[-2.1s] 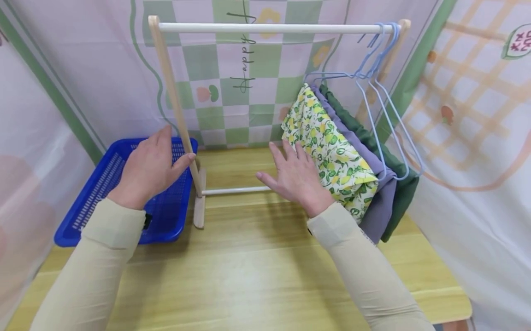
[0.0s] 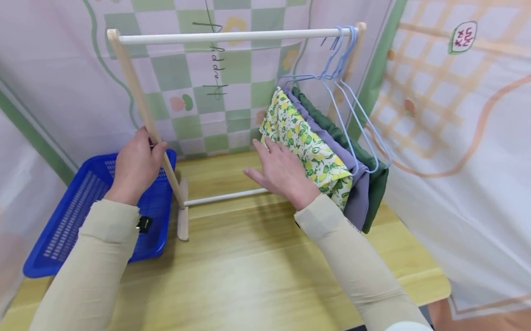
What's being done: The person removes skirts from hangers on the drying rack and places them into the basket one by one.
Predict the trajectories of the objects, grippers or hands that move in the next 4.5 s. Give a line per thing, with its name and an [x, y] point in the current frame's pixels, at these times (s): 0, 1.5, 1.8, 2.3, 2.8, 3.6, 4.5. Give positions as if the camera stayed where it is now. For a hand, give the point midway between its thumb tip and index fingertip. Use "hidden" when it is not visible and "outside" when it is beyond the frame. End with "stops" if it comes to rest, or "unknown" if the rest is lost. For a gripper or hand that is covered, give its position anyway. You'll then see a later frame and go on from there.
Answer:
right hand: [261, 154] [282, 100] [292, 92] [309, 82] [333, 70] [343, 81] [335, 86]

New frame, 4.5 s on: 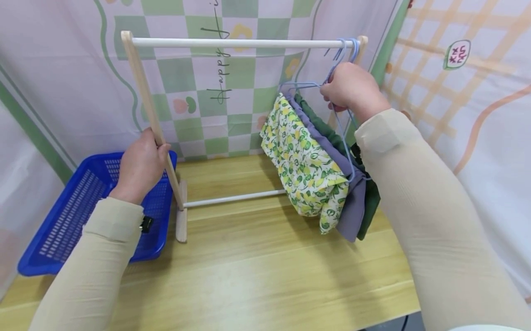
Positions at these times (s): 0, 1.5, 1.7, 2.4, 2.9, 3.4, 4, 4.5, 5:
lemon-print skirt: [304, 163] [293, 165] [292, 166] [289, 168] [283, 169] [279, 169] [271, 170] stops
light blue wire hanger: [334, 109] [314, 108] [312, 108] [305, 110] [299, 110] [296, 110] [284, 111] stops
right hand: [338, 95] [319, 90] [317, 90] [314, 94] [307, 94] [301, 95] [294, 97] [288, 96] [283, 96]

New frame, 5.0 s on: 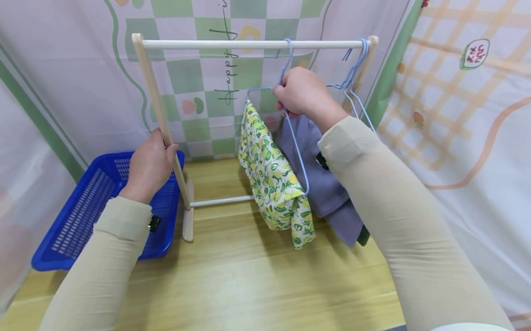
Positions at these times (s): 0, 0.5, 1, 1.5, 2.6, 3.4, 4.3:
lemon-print skirt: [272, 172] [268, 172] [266, 173] [263, 172] [262, 172] [259, 173] [253, 173]
light blue wire hanger: [285, 111] [281, 111] [278, 111] [274, 111] [272, 111] [270, 111] [264, 112]
right hand: [290, 96] [285, 97] [282, 97] [279, 97] [277, 98] [274, 98] [268, 97]

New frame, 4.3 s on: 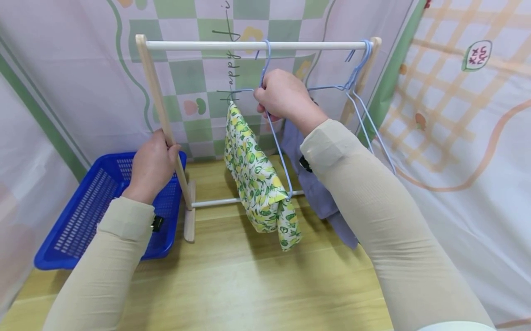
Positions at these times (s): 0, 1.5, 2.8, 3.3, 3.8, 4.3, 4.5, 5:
lemon-print skirt: [256, 174] [248, 174] stops
light blue wire hanger: [267, 113] [257, 113] stops
left hand: [186, 144] [186, 144] [186, 144] [185, 140] [182, 127] [223, 149] [231, 154] [233, 165]
right hand: [271, 98] [260, 100] stops

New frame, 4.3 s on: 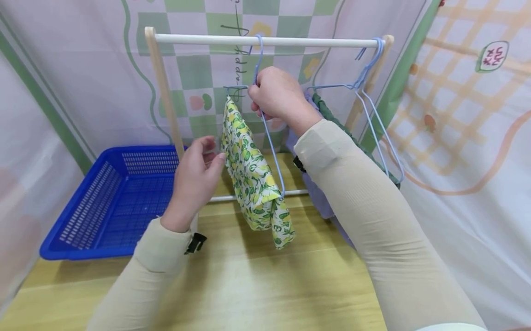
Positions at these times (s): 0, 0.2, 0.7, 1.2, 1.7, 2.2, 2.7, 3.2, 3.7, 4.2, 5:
left hand: [229, 145] [237, 151] [239, 162] [239, 167] [246, 171] [242, 172] [239, 169] [230, 168] [225, 161] [225, 150] [220, 135]

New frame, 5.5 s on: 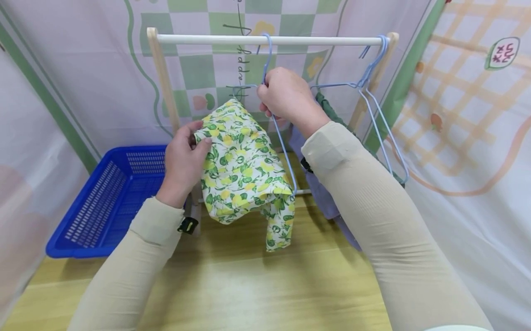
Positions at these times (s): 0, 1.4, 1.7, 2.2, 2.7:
lemon-print skirt: [241, 165] [238, 167] [236, 167] [234, 166] [229, 161]
left hand: [216, 129] [214, 131] [214, 127] [211, 114] [205, 99]

